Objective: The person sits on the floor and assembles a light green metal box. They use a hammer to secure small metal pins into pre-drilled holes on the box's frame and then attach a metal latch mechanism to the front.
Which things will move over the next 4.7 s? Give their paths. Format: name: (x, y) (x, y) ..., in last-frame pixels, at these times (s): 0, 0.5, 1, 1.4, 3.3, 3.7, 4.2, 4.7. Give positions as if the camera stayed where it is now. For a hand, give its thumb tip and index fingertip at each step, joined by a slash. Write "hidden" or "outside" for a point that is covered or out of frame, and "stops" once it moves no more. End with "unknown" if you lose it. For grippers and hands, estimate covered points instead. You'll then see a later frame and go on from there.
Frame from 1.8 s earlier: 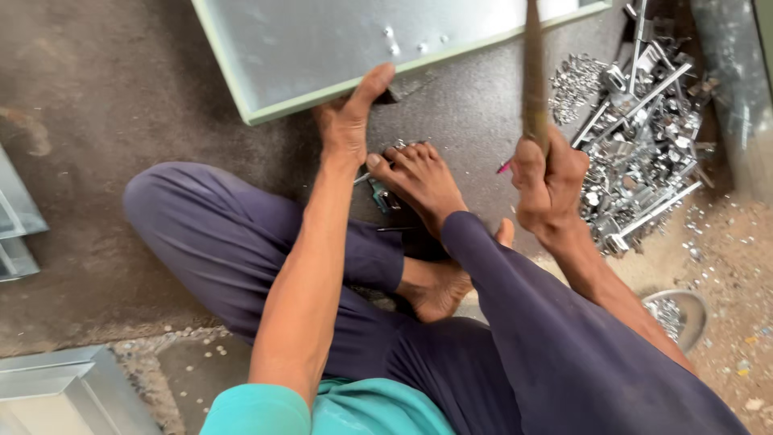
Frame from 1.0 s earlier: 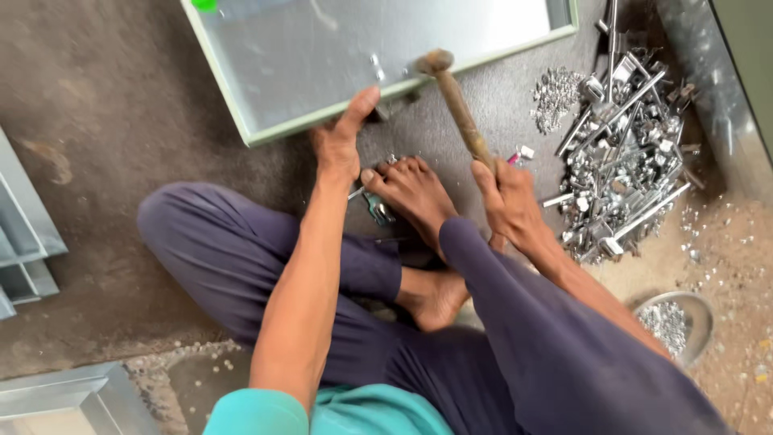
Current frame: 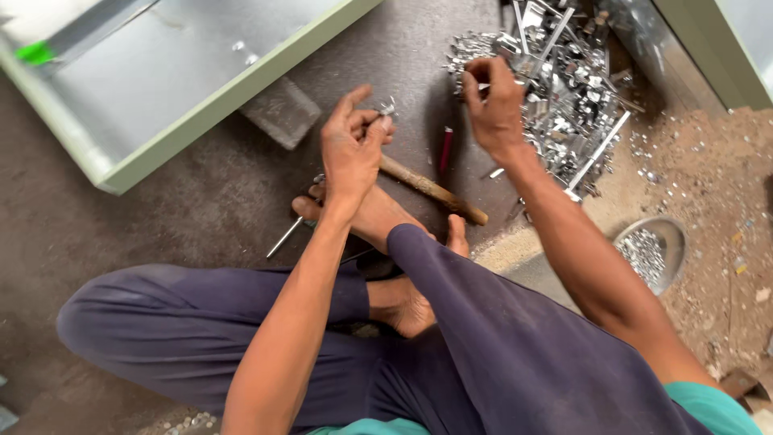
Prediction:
light green metal box lid: (157, 54) (157, 54) (157, 54) (157, 54) outside (227, 33) (243, 7) outside
small metal latch bracket: (386, 110) (379, 101) (383, 117) (383, 123) outside hidden hidden hidden
small metal pin: hidden (455, 105) (412, 118) (392, 123) hidden hidden hidden hidden
left hand: (389, 120)/(381, 92) (380, 117)/(377, 111) (373, 122)/(377, 114) (373, 123)/(375, 114) outside (211, 135)/(180, 93) (202, 132)/(222, 124) (169, 57)/(195, 58)
right hand: (462, 74)/(468, 72) (427, 95)/(431, 93) (411, 102)/(408, 97) (397, 130)/(396, 121) outside (244, 71)/(251, 82) (273, 102)/(284, 100) (293, 144)/(287, 107)

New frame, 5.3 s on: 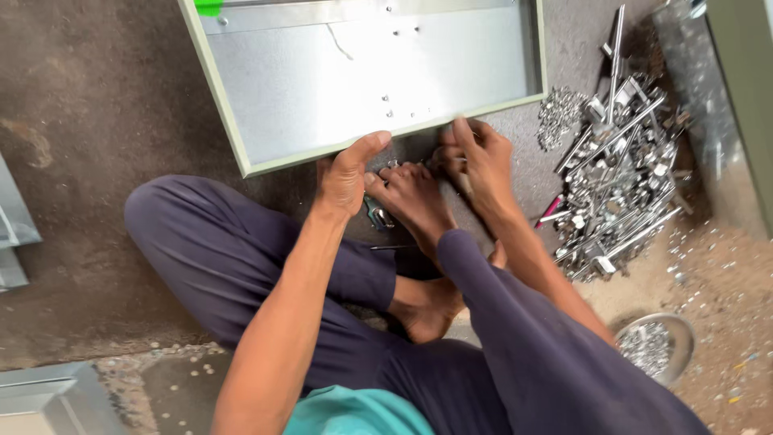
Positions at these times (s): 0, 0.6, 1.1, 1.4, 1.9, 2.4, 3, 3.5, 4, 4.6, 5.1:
light green metal box lid: (368, 60) (399, 73) (405, 77) (401, 77) (407, 58) (423, 25) outside (433, 29) (421, 54) (434, 71) (433, 62)
wooden-handled hammer: hidden (477, 156) (487, 133) (469, 145) (445, 163) (519, 174) (476, 114) (503, 164) (527, 207) (460, 152) (635, 200)
gray metal anvil block: hidden hidden hidden hidden hidden hidden (375, 122) (389, 140) stops
left hand: (377, 144)/(371, 131) (378, 147)/(382, 139) (381, 145)/(380, 134) (381, 148)/(378, 140) (374, 142)/(367, 121) (403, 94)/(404, 91) (333, 28)/(335, 41) (354, 110)/(336, 93) (328, 96)/(303, 82) stops
right hand: (459, 125)/(452, 131) (499, 229)/(491, 209) (497, 180)/(491, 201) (474, 194)/(478, 208) (473, 207)/(477, 215) (532, 208)/(544, 196) (395, 155)/(367, 105) (460, 144)/(460, 108) (403, 178)/(387, 155) (407, 180)/(395, 162) (407, 182)/(399, 163)

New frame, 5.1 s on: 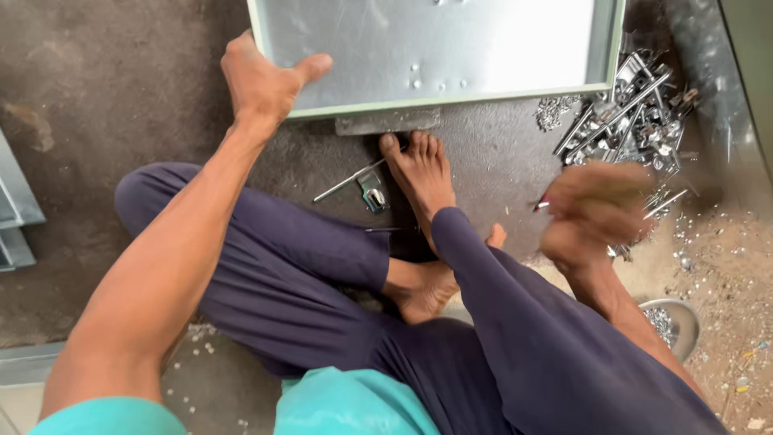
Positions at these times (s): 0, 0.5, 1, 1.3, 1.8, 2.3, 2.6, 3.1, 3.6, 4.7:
light green metal box lid: (435, 36) (426, 4) (399, 16) (444, 30) (446, 73) stops
wooden-handled hammer: (640, 184) (507, 178) (541, 194) (530, 198) (515, 204) (502, 209) stops
small metal latch bracket: hidden hidden hidden (345, 5) (420, 41) (420, 41) (420, 41) (420, 41) (420, 41) hidden
metal sliding latch bolt: (365, 180) (365, 180) (365, 180) (366, 192) (319, 146) (390, 45) (406, 27) (348, 67) (433, 41) (417, 22)
left hand: (327, 68)/(304, 51) (343, 52)/(328, 17) (383, 96)/(351, 72) (335, 151)/(337, 152) (322, 149)/(324, 144) (398, 36)/(391, 30) (420, 21)/(417, 23) (357, 59)/(353, 56) (475, 49)/(475, 45) (429, 25)/(420, 17)
right hand: (407, 164)/(400, 144) (509, 201)/(520, 197) (474, 202)/(466, 173) (523, 151)/(503, 136) (526, 213)/(509, 219) (584, 62)/(586, 64) (574, 76)/(586, 63) (599, 67)/(600, 68) (564, 78)/(566, 79) (545, 13)/(536, 11)

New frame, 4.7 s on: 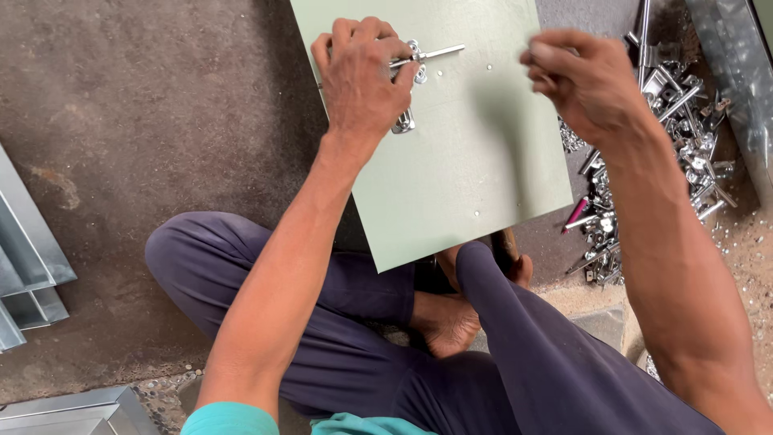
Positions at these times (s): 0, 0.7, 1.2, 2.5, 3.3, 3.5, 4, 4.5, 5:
light green metal box lid: (435, 109) (435, 109) (435, 109) (430, 106) (518, 113) (610, 69) (430, 40) (406, 63) outside
gray metal anvil block: (376, 160) (376, 160) (376, 160) (376, 160) (376, 160) (376, 160) (383, 142) (389, 125) (395, 109)
metal sliding latch bolt: (401, 66) (395, 62) (399, 60) (394, 59) hidden hidden (479, 158) (463, 169) (379, 88)
small metal pin: (527, 56) (412, 48) (413, 40) hidden hidden hidden hidden hidden hidden
left hand: (416, 64)/(406, 56) (409, 65)/(401, 58) (411, 60)/(404, 50) (404, 58)/(405, 50) (567, 124)/outside (723, 188)/outside (423, 222)/(443, 214) (376, 123)/(397, 108) (298, 24)/(326, 3)
right hand: (540, 51)/(531, 44) (418, 35)/(415, 36) (419, 19)/(425, 1) (416, 65)/(452, 9) outside (732, 69)/outside (499, 97)/(469, 88) (477, 107)/(443, 106) (395, 136)/(433, 60)

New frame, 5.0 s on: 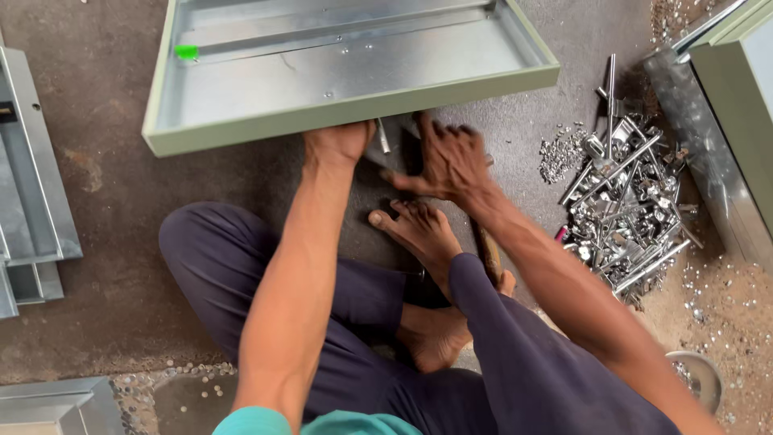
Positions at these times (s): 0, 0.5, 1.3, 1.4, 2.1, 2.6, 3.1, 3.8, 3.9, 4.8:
light green metal box lid: (350, 60) (376, 85) (379, 124) (381, 129) (382, 127) (382, 114) (420, 110) (413, 96) (421, 96) (426, 105)
wooden-handled hammer: (487, 242) (487, 242) (445, 168) (428, 160) (511, 145) (432, 161) (529, 101) (473, 135) (456, 152) (518, 136)
metal sliding latch bolt: (383, 135) (401, 195) (408, 211) (409, 218) (411, 222) (411, 217) (450, 216) (445, 198) stops
left hand: (321, 82)/(345, 68) (346, 139)/(363, 129) (360, 158)/(376, 152) (360, 156)/(377, 150) (365, 157)/(381, 151) (367, 151)/(383, 146) (398, 164)/(418, 159) (401, 177)/(440, 136) (396, 175)/(449, 132) (402, 181)/(449, 132)
right hand: (394, 173)/(429, 114) (456, 203)/(484, 185) (495, 242)/(490, 240) (475, 217)/(474, 227) (394, 223)/(383, 197) (476, 214)/(481, 231) (512, 181)/(539, 174) (502, 188)/(503, 209) (496, 198)/(484, 218) (494, 203)/(499, 210)

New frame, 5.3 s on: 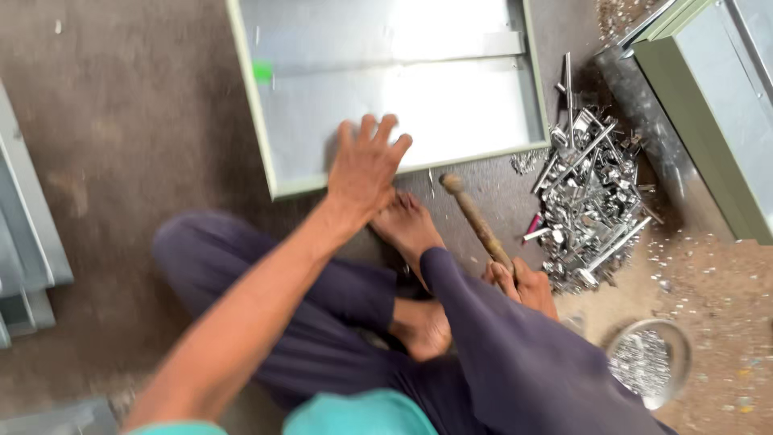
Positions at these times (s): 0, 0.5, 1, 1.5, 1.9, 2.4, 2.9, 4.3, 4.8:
light green metal box lid: (386, 73) (316, 140) outside outside outside outside outside hidden hidden
wooden-handled hammer: (483, 230) (381, 179) stops
gray metal anvil block: hidden hidden (216, 300) (216, 300) (216, 300) (216, 300) (216, 300) (403, 80) (401, 172)
metal sliding latch bolt: (431, 181) (404, 156) outside hidden hidden hidden hidden hidden hidden
light green metal box lid: (719, 109) hidden hidden hidden hidden hidden hidden outside (648, 116)
left hand: (386, 173)/(408, 133) (332, 266)/(212, 169) outside outside outside outside outside (387, 131)/(393, 57) (381, 190)/(414, 133)
right hand: (489, 248)/(487, 257) (428, 223)/(434, 216) outside outside (132, 432)/outside (109, 401)/(104, 391) (102, 389)/(98, 387) (397, 207)/(392, 191) (398, 208)/(401, 205)

